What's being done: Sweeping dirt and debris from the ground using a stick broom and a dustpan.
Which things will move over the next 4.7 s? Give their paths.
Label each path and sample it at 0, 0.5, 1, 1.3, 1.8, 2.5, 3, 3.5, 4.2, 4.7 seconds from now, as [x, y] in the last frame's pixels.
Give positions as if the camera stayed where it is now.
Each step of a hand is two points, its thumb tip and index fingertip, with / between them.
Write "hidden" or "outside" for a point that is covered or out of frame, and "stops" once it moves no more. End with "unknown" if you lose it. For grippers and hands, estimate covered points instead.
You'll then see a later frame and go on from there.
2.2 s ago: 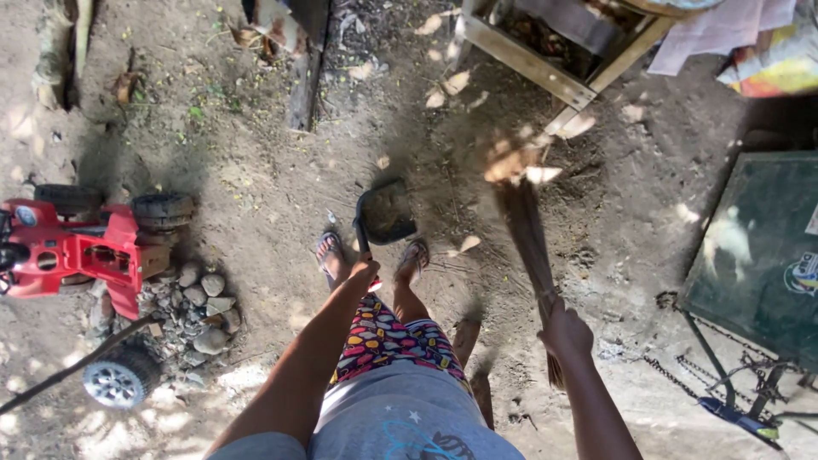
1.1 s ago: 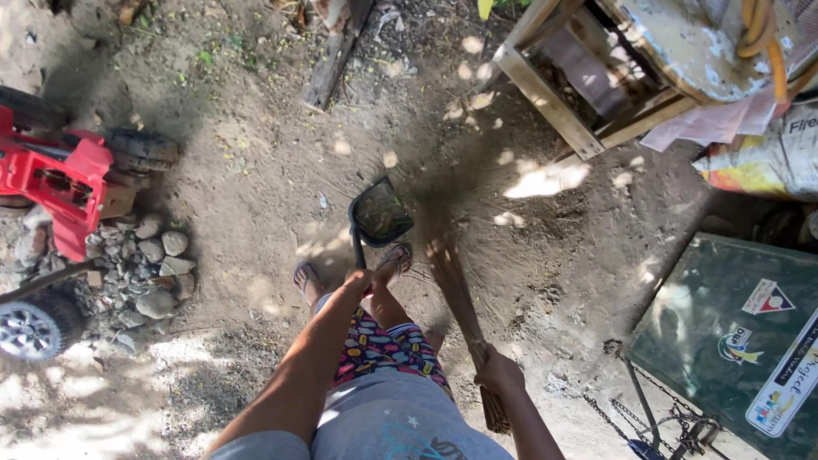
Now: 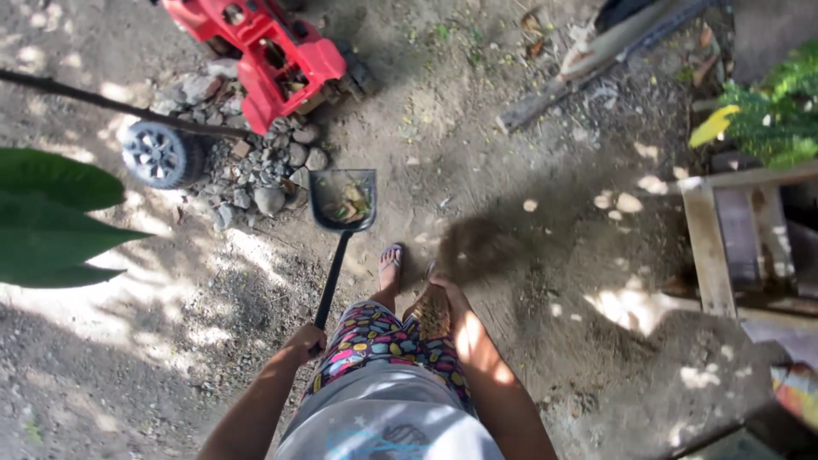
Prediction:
stick broom: [447, 279] [463, 217] [453, 224] [446, 271] [434, 224] [337, 272] [354, 214] [419, 207] [460, 129] [506, 14]
black long-handled dustpan: [343, 207] [287, 247] [304, 321] [336, 375] [329, 366] [321, 356] [319, 348] [322, 285] [345, 206] [353, 142]
left hand: [327, 342]/[324, 339] [336, 332]/[333, 330] [397, 375]/[395, 373] [421, 395]/[418, 395] unknown
right hand: [434, 279]/[427, 291] [477, 277]/[478, 272] [493, 257]/[499, 265] [500, 273]/[503, 275] [462, 258]/[460, 249] [355, 285]/[368, 294] [390, 231]/[394, 237] [460, 215]/[451, 213] [501, 128]/[499, 132] [543, 38]/[532, 44]

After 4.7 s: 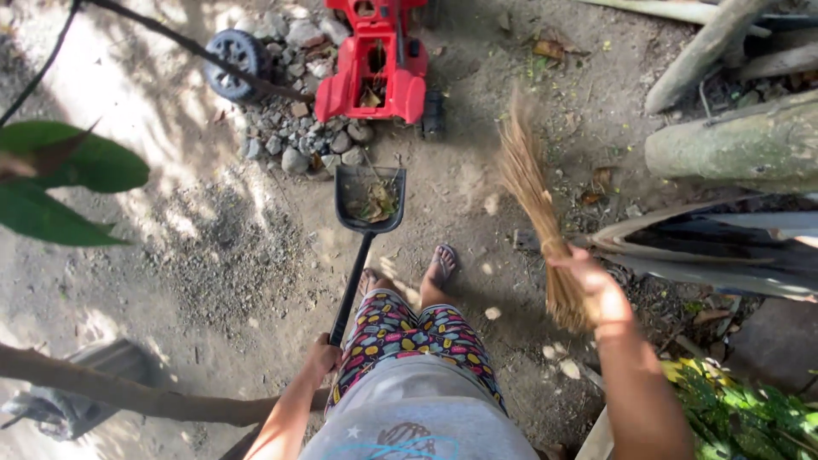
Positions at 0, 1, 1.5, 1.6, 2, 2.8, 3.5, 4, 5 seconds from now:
stick broom: [542, 215] [571, 233] [586, 170] [612, 187] [598, 169] [610, 115] [599, 9] [576, 17] outside
black long-handled dustpan: [371, 203] [492, 22] [514, 28] [519, 28] [526, 36] [531, 25] [524, 29] [515, 24] [483, 137]
left hand: [339, 356]/[339, 342] [381, 189]/[384, 172] [426, 183]/[427, 171] [438, 185]/[438, 172] [471, 198]/[466, 186] [497, 168]/[487, 160] [496, 138]/[485, 141] [545, 144]/[534, 148] [664, 211]/[641, 213]
right hand: [550, 260]/[546, 248] [538, 254]/[539, 251] [576, 232]/[584, 220] [593, 240]/[600, 229] [589, 207]/[594, 202] [627, 182]/[628, 170] [613, 54]/[611, 53] [588, 39]/[582, 40] outside

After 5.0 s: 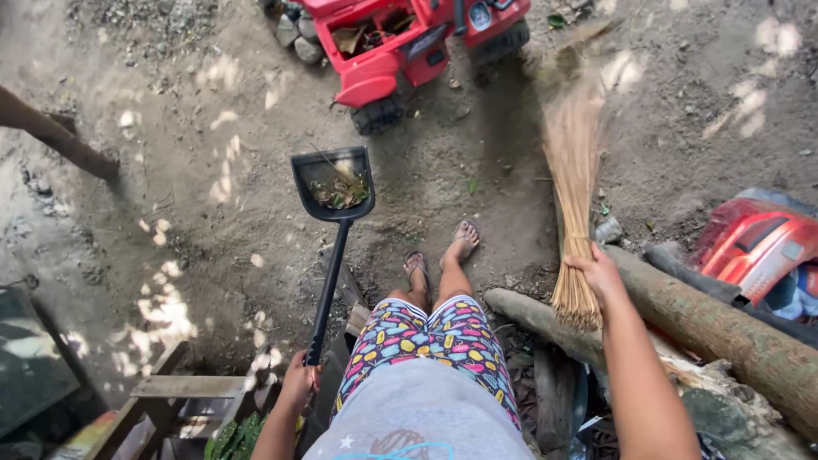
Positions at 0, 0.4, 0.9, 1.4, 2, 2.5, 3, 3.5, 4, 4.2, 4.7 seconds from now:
stick broom: [575, 211] [448, 247] [547, 171] [540, 255] [501, 199] [597, 127] [721, 78] [744, 188] [677, 41] outside outside
black long-handled dustpan: [335, 188] [334, 224] [342, 220] [366, 197] [375, 185] [445, 133] [540, 79] outside outside outside outside
left hand: [317, 369]/[316, 352] [331, 380]/[329, 365] [335, 387]/[334, 369] [344, 353]/[344, 340] [338, 331]/[335, 314] [355, 279]/[351, 262] [438, 238]/[430, 222] [536, 153]/[535, 136] [562, 12]/[555, 2] outside outside
right hand: [563, 262]/[576, 246] [493, 293]/[482, 279] [539, 213]/[539, 205] [556, 297]/[556, 284] [527, 236]/[518, 232] [602, 179]/[609, 172] [746, 111]/[716, 125] [730, 228]/[700, 236] [653, 70]/[647, 76] [702, 12]/[698, 16] [739, 13]/[724, 30]

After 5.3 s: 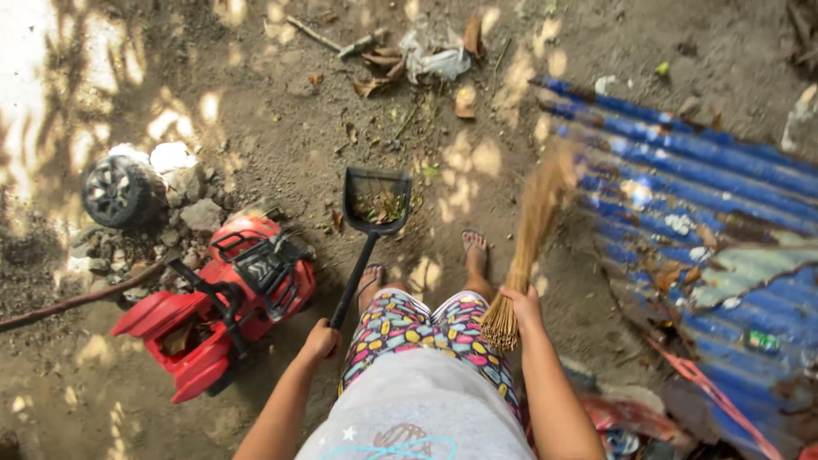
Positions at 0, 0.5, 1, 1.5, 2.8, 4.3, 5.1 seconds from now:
stick broom: [527, 243] [526, 209] [528, 225] [458, 224] [392, 219] [454, 169] [502, 122]
black long-handled dustpan: [377, 204] [388, 218] [395, 243] [373, 279] [373, 326] [347, 207] [327, 189]
left hand: [339, 333]/[339, 322] [392, 348]/[390, 344] [420, 365]/[420, 366] [433, 388]/[432, 390] [445, 416]/[444, 418] [373, 312]/[374, 317] [372, 287]/[371, 289]
right hand: [503, 282]/[513, 270] [531, 272]/[537, 253] [524, 241]/[519, 247] [504, 263]/[498, 258] [424, 244]/[418, 235] [462, 194]/[467, 199] [507, 124]/[502, 137]

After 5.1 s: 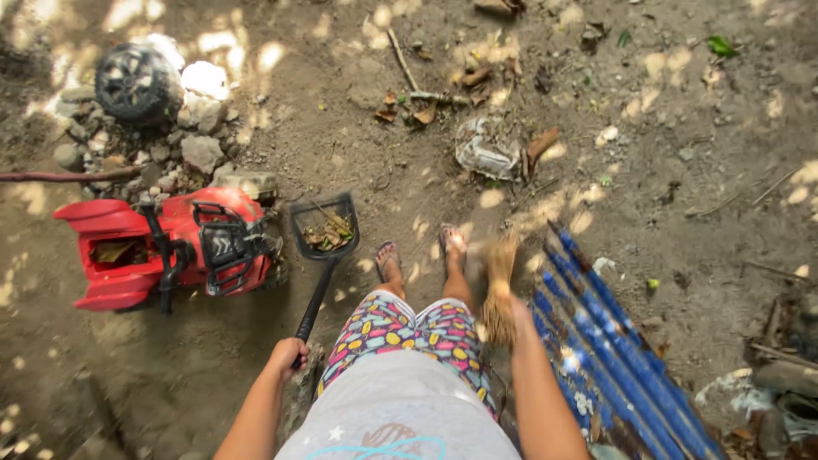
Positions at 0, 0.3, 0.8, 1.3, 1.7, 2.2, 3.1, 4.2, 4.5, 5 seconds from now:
stick broom: [498, 281] [534, 184] [554, 249] [481, 234] [518, 179] [368, 246] [404, 195] [342, 157] [411, 86] [373, 108]
black long-handled dustpan: [325, 230] [342, 233] [356, 210] [345, 224] [328, 268] [321, 286] [322, 266] [298, 226] [295, 207] [290, 160]
left hand: [309, 342]/[307, 345] [332, 341]/[331, 343] [349, 320]/[347, 322] [356, 332]/[356, 335] [360, 357]/[358, 360] [361, 385]/[362, 386] [366, 358]/[366, 360] [325, 324]/[324, 327] [319, 304]/[318, 307] [309, 262]/[308, 264]
right hand: [501, 287]/[491, 293] [512, 246]/[511, 245] [556, 279]/[548, 291] [511, 261]/[504, 271] [517, 222]/[511, 229] [400, 261]/[401, 268] [436, 221]/[433, 226] [368, 176]/[373, 189] [411, 137]/[414, 138] [406, 124]/[404, 138]

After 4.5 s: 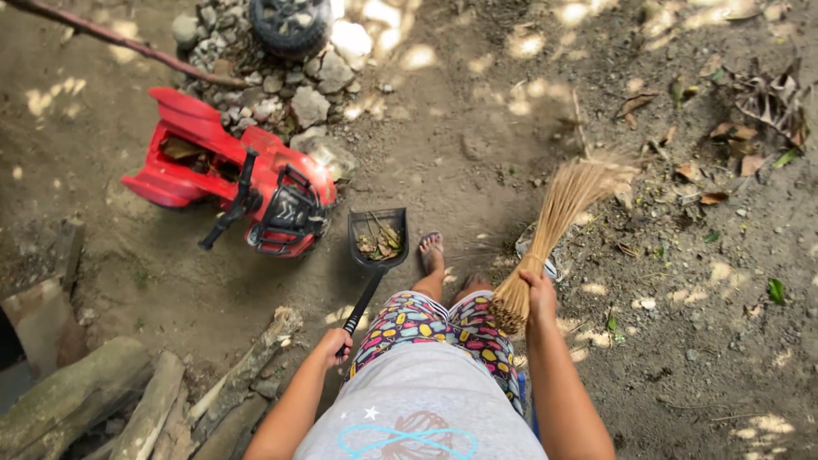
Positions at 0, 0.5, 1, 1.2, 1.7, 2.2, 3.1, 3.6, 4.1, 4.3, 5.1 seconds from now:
stick broom: [550, 230] [506, 224] [655, 229] [606, 198] [682, 227] [623, 88] outside outside outside outside outside
black long-handled dustpan: [378, 240] [404, 207] [455, 158] [480, 147] [497, 127] [505, 81] [602, 4] outside outside outside outside
left hand: [352, 339]/[351, 341] [372, 308]/[370, 311] [418, 264]/[418, 266] [430, 251]/[431, 254] [442, 224]/[440, 226] [461, 166]/[459, 167] [545, 86]/[544, 89] [603, 54]/[606, 57] [651, 6]/[654, 9] outside outside
right hand: [523, 271]/[522, 268] [527, 258]/[515, 264] [629, 252]/[619, 251] [596, 238]/[583, 233] [658, 243]/[640, 245] [634, 138]/[613, 141] [708, 52]/[682, 65] outside outside outside outside

